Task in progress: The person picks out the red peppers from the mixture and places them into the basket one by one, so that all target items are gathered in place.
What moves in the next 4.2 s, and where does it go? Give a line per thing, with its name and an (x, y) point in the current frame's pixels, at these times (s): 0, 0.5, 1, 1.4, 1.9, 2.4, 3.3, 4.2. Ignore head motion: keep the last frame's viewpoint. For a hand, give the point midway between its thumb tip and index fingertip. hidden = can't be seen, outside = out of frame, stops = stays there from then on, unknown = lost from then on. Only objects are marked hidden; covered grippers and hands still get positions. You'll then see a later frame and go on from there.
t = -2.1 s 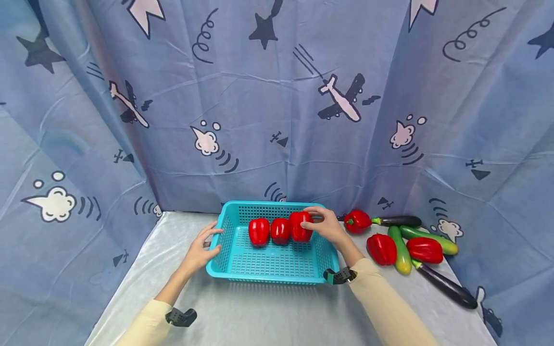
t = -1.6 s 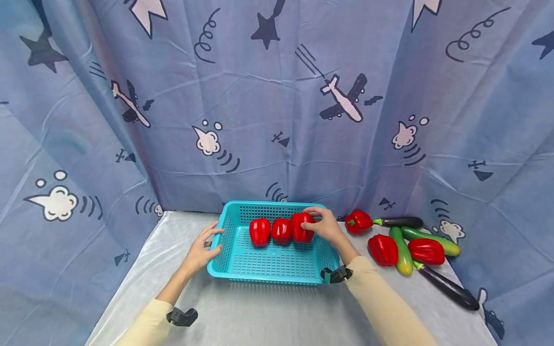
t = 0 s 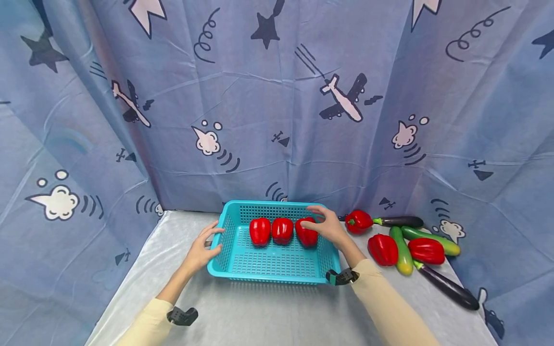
right hand: (314, 215) (328, 213) (346, 217) (363, 222) (383, 231) (401, 233) (392, 239) (390, 241)

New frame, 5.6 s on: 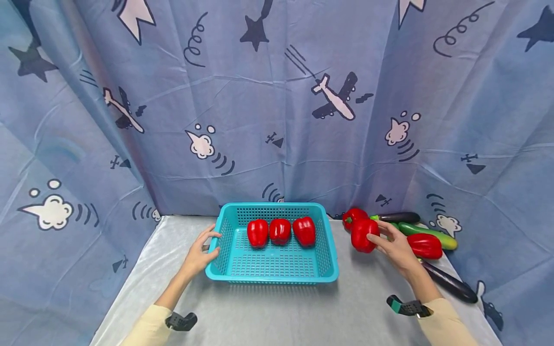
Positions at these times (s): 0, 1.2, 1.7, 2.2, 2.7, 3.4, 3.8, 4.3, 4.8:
red bell pepper: (364, 235) (321, 220) (301, 223) (290, 230) (277, 238) (267, 254) (262, 259) stops
right hand: (380, 227) (334, 212) (313, 215) (302, 221) (289, 230) (279, 245) (275, 251) stops

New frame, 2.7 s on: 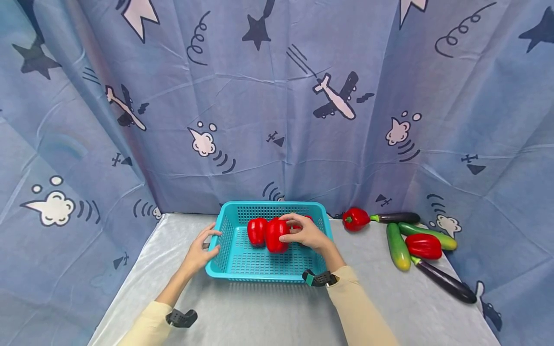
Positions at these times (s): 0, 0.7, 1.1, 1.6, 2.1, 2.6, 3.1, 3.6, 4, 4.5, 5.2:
red bell pepper: (277, 236) (267, 253) (262, 257) (261, 259) stops
right hand: (289, 228) (279, 244) (275, 250) (275, 252) (273, 252) (274, 249) (272, 250) (283, 244) (296, 237) (317, 231) (354, 234)

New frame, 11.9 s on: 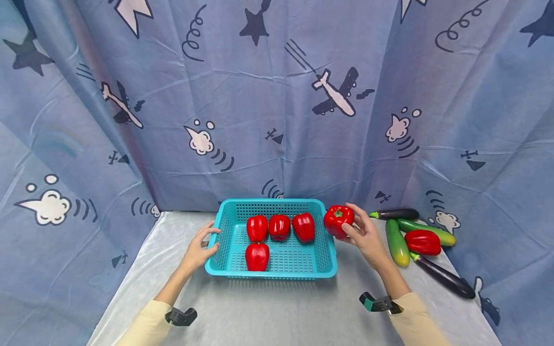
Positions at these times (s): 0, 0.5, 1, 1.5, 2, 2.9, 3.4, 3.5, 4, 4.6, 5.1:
red bell pepper: (338, 221) (331, 224) (321, 227) (313, 232) (305, 236) (287, 247) (283, 255) stops
right hand: (353, 214) (344, 220) (333, 220) (327, 223) (318, 227) (298, 235) (294, 242) (294, 243) (292, 246) stops

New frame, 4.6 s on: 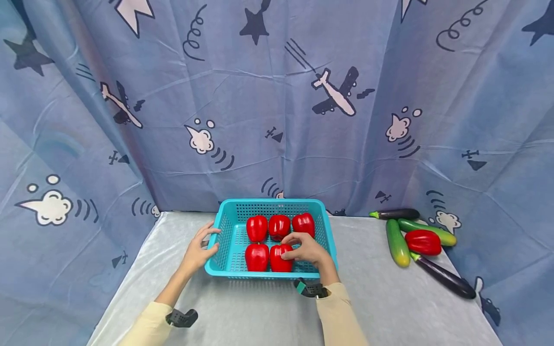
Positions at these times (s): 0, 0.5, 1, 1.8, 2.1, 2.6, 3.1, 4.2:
right hand: (291, 249) (290, 249) (294, 242) (311, 235) (319, 234) (344, 237) (376, 243) (441, 239)

